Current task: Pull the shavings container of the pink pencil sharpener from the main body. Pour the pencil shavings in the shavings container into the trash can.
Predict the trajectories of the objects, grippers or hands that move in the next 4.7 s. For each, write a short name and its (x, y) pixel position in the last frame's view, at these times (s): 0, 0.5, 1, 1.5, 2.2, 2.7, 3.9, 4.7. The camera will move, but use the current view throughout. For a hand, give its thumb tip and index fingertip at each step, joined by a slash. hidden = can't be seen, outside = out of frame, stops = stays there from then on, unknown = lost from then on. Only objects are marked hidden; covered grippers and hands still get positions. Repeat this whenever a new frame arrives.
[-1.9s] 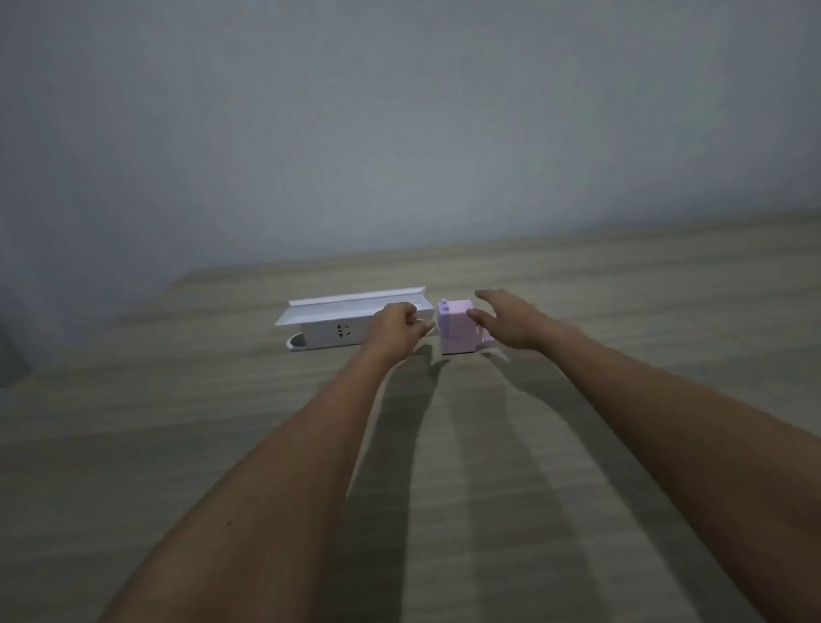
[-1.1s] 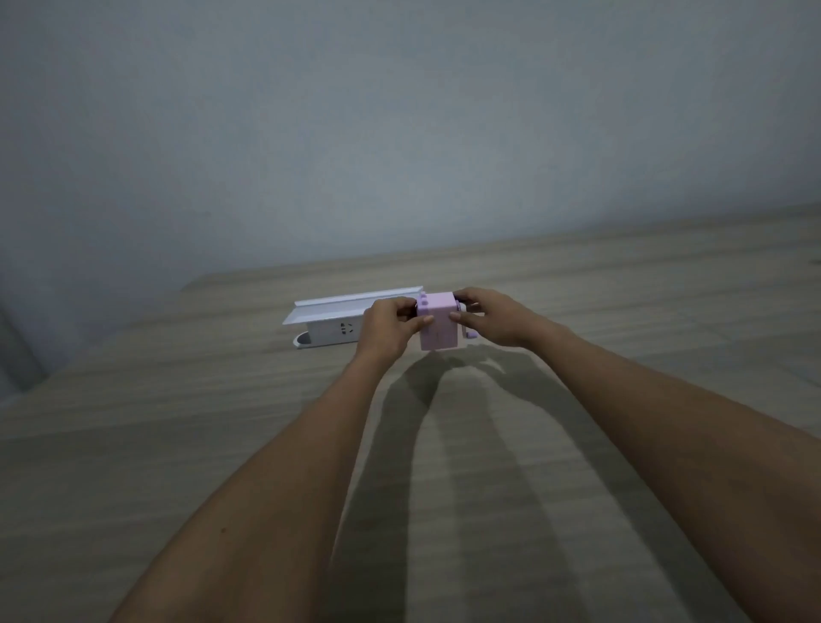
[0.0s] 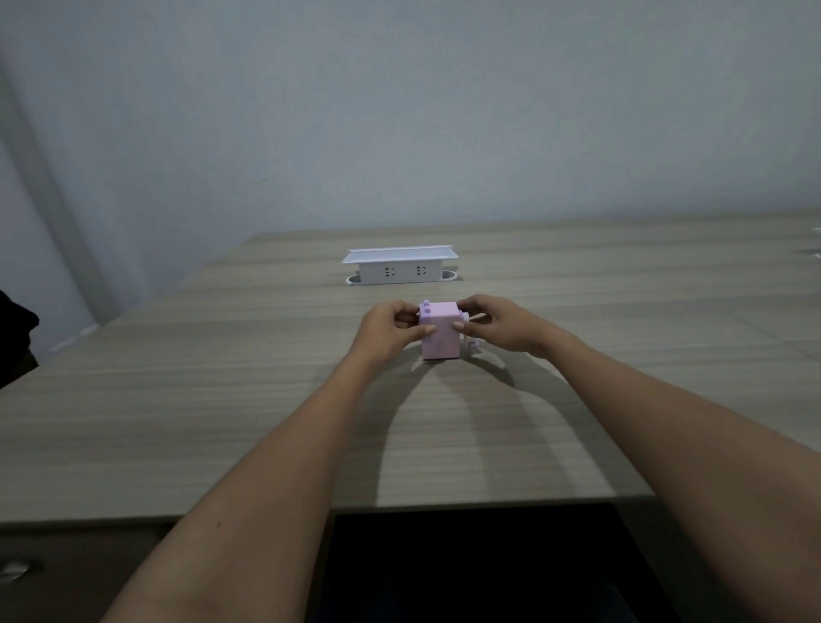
translucent pink shavings container: hidden (428, 351) (409, 346) (384, 316) (489, 280) (739, 300) outside outside
left hand: (431, 334)/(420, 316) (432, 357)/(428, 324) (399, 360)/(388, 322) (373, 332)/(360, 297) (478, 296)/(462, 256) (724, 315)/(690, 272) outside outside
right hand: (456, 327)/(454, 310) (457, 345)/(454, 320) (460, 346)/(454, 320) (453, 323)/(453, 288) (507, 296)/(506, 265) (770, 326)/(765, 290) outside outside

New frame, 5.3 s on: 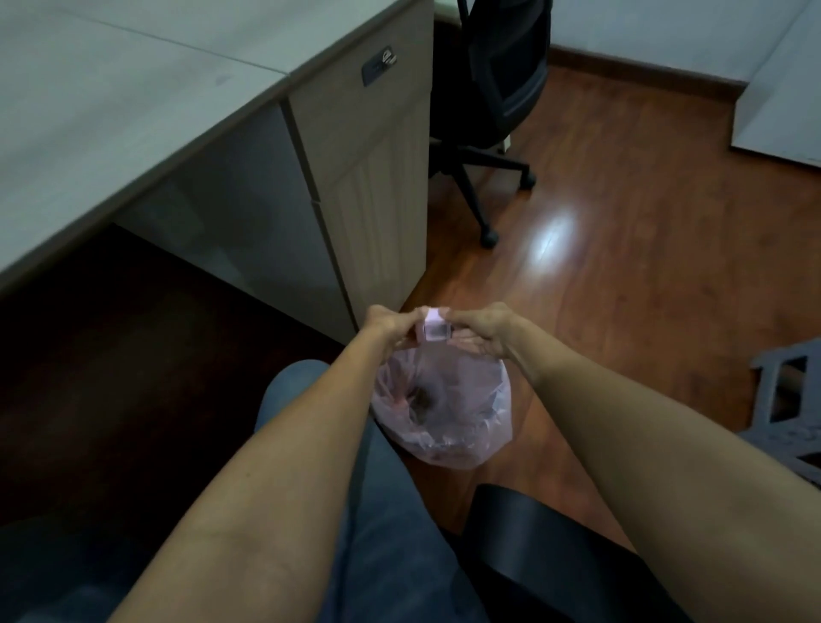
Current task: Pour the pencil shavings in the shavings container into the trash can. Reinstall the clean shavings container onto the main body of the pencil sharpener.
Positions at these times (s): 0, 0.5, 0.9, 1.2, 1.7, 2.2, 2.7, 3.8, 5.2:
translucent pink shavings container: (435, 326) (437, 325) (435, 347) (435, 351) (432, 263) (361, 92) outside hidden outside
left hand: (430, 316)/(414, 330) (434, 320)/(415, 329) (429, 335)/(414, 342) (430, 340)/(412, 345) (424, 268)/(410, 263) (350, 117)/(330, 95) outside unknown
right hand: (439, 318)/(449, 329) (444, 318)/(454, 328) (437, 331)/(447, 341) (437, 338)/(448, 346) (443, 267)/(447, 260) (388, 109)/(386, 83) outside outside outside

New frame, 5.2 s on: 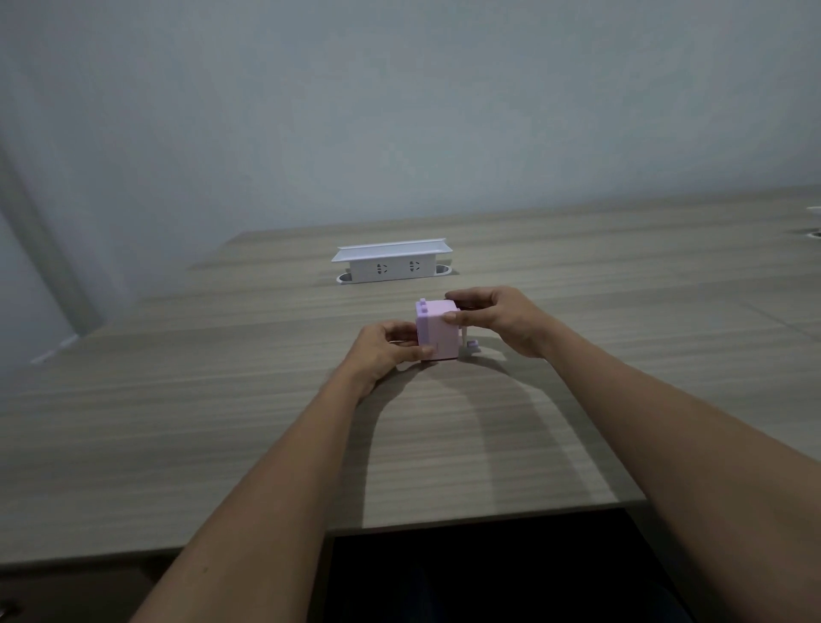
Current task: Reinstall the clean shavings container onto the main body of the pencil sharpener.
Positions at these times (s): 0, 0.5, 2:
pink pencil sharpener body: (439, 329) (438, 330) (464, 265)
left hand: (430, 358)/(422, 333) (426, 346)/(401, 310) (459, 269)/(452, 255)
right hand: (451, 322)/(450, 301) (456, 322)/(456, 298) (480, 265)/(475, 253)

